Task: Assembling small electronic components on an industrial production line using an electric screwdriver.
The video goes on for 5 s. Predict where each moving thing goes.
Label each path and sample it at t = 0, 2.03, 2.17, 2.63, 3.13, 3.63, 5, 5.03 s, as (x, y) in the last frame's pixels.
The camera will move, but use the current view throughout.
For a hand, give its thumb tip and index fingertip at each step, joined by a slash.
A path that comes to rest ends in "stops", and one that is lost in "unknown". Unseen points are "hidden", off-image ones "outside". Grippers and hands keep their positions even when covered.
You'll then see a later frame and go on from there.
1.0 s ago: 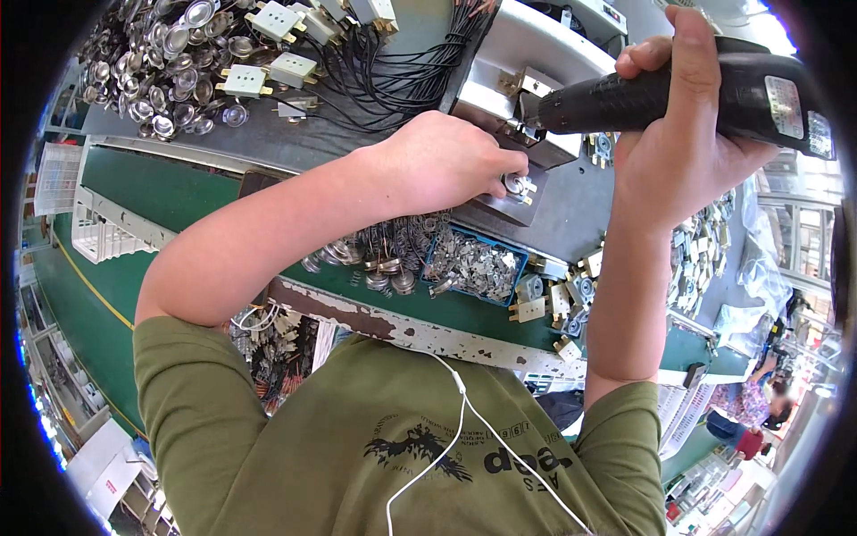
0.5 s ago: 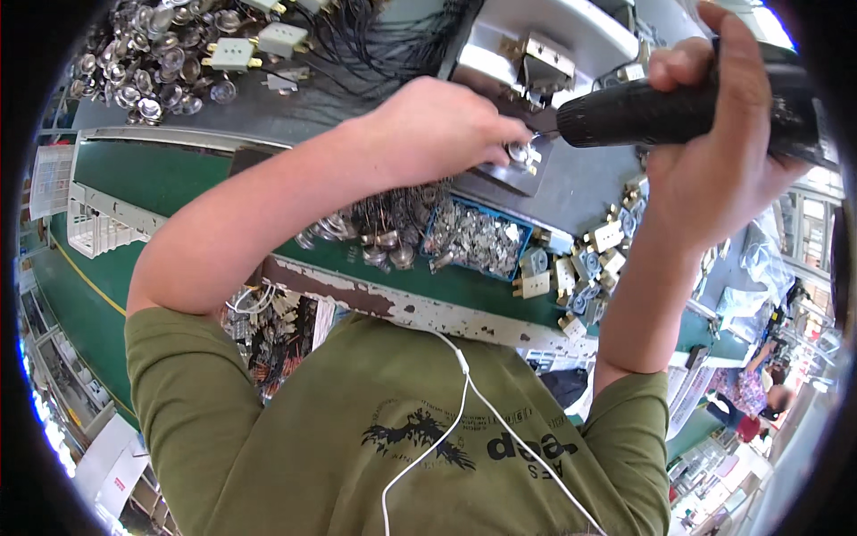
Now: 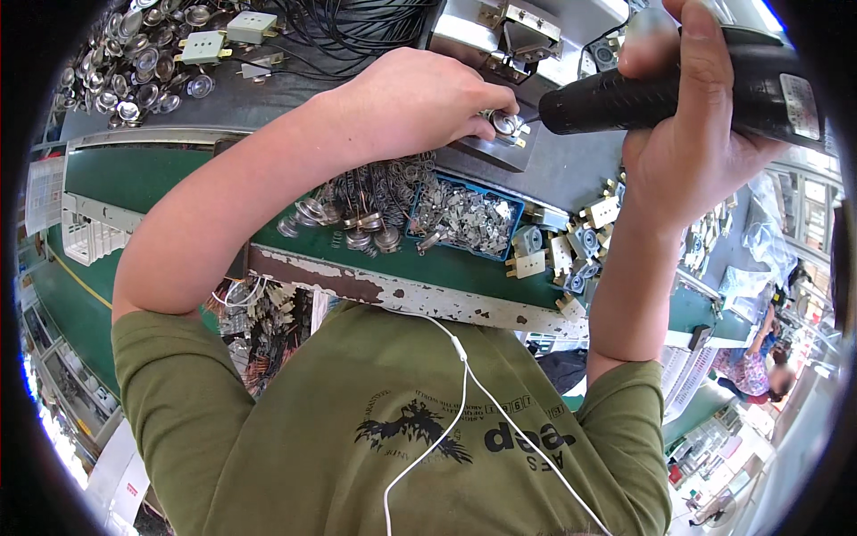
black electric screwdriver: (676, 90) hidden (688, 116) (704, 59) (700, 27) outside (598, 34) (595, 34)
left hand: (486, 135)/(499, 110) (484, 173)/(504, 155) (456, 217)/(454, 215) (470, 229)/(478, 219) (478, 226)/(492, 218) (479, 181)/(491, 173) (469, 129)/(479, 96) (467, 131)/(479, 98)

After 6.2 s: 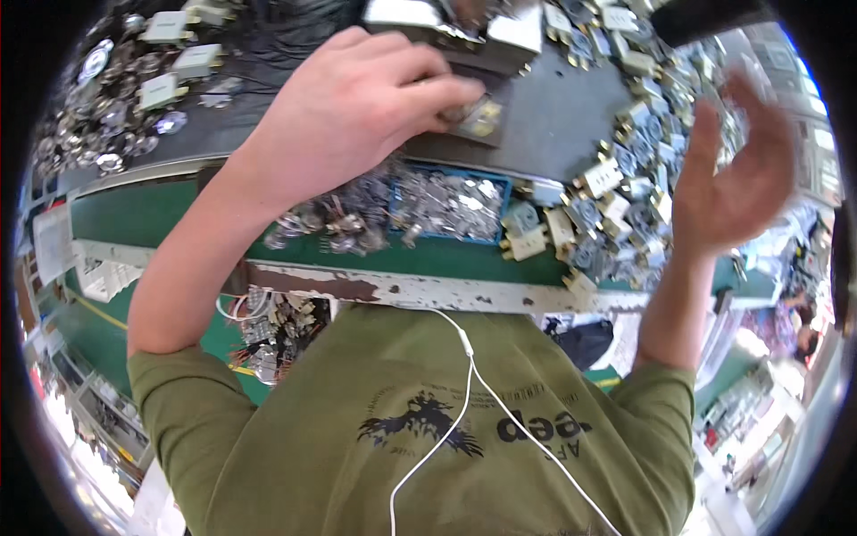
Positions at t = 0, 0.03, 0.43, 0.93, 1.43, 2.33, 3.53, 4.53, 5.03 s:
thermostat switch with round metal cap and black lead: (473, 113) (468, 75) hidden hidden hidden hidden hidden hidden hidden
white switch housing with brass terminals: hidden hidden (600, 172) (601, 148) (560, 131) (471, 104) stops
round metal capsule with black lead: hidden hidden hidden hidden (492, 83) hidden hidden (544, 155) (509, 128)
left hand: (424, 107)/(453, 78) (407, 81)/(429, 47) outside (348, 206)/(361, 199) (379, 135)/(409, 110) (418, 120)/(425, 102) (411, 195)/(427, 193) (428, 137)/(447, 120) (437, 120)/(441, 96)
right hand: (700, 98)/(722, 79) (668, 111)/(682, 84) (622, 165)/(610, 133) (630, 138)/(614, 104) (489, 121)/(489, 75) (430, 250)/(406, 235) (496, 101)/(493, 93) (516, 166)/(512, 139) (531, 118)/(496, 92)

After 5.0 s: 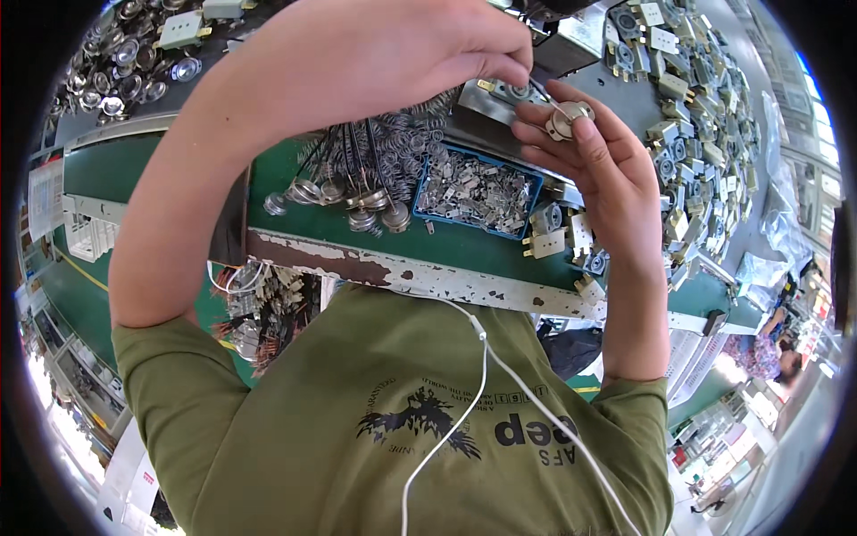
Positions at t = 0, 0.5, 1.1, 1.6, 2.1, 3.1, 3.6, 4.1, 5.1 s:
black electric screwdriver: (562, 5) (562, 5) (562, 5) (562, 5) (562, 5) (562, 5) (562, 5) (763, 45) outside
round metal capsule with black lead: (568, 121) (552, 108) (581, 101) (525, 123) (514, 127) (521, 113) (524, 88) stops
left hand: (513, 93)/(519, 71) (474, 91)/(488, 79) (491, 102)/(487, 86) (491, 123)/(472, 89) (471, 140)/(477, 109) (483, 132)/(526, 103) (495, 95)/(513, 73) (498, 96)/(513, 72) (490, 90)/(510, 75)
right hand: (583, 116)/(547, 85) (571, 133)/(564, 85) (560, 124)/(566, 78) (526, 149)/(508, 101) (517, 152)/(509, 103) (538, 137)/(555, 77) unknown

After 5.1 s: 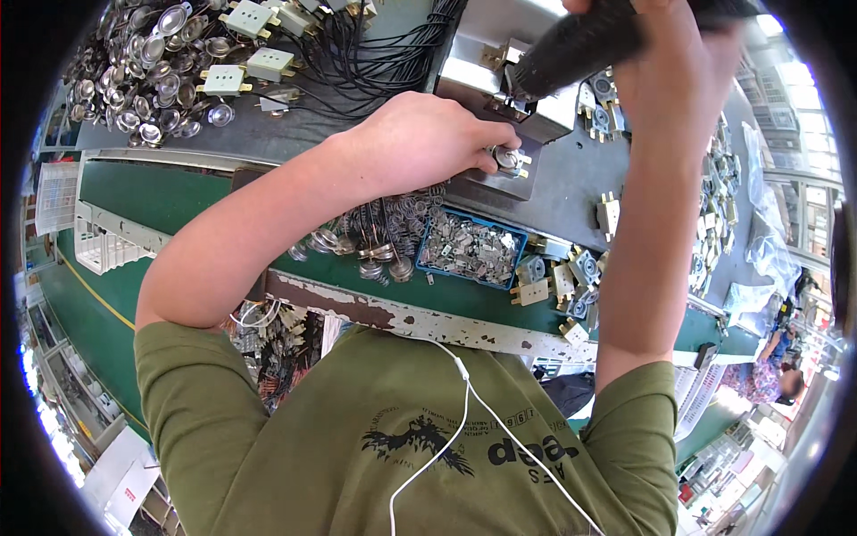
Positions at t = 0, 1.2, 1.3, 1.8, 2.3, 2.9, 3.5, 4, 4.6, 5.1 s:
black electric screwdriver: (616, 33) (652, 118) (645, 119) (626, 126) (615, 127) (673, 150) (672, 64) (647, 63) (638, 104) (589, 92)
left hand: (480, 160)/(497, 146) (486, 166)/(500, 143) (484, 169)/(499, 144) (491, 162)/(508, 136) (487, 164)/(498, 145) (442, 257)/(446, 253) (468, 263)/(474, 254) (475, 177)/(472, 162) (469, 170)/(468, 159) (472, 160)/(476, 145)
right hand: outside (652, 39)/(656, 44) (677, 63)/(662, 54) (639, 57)/(640, 49) (639, 75)/(645, 67) (745, 138)/(750, 127) outside/(713, 6) outside (562, 26)/(623, 2) (517, 13)/outside

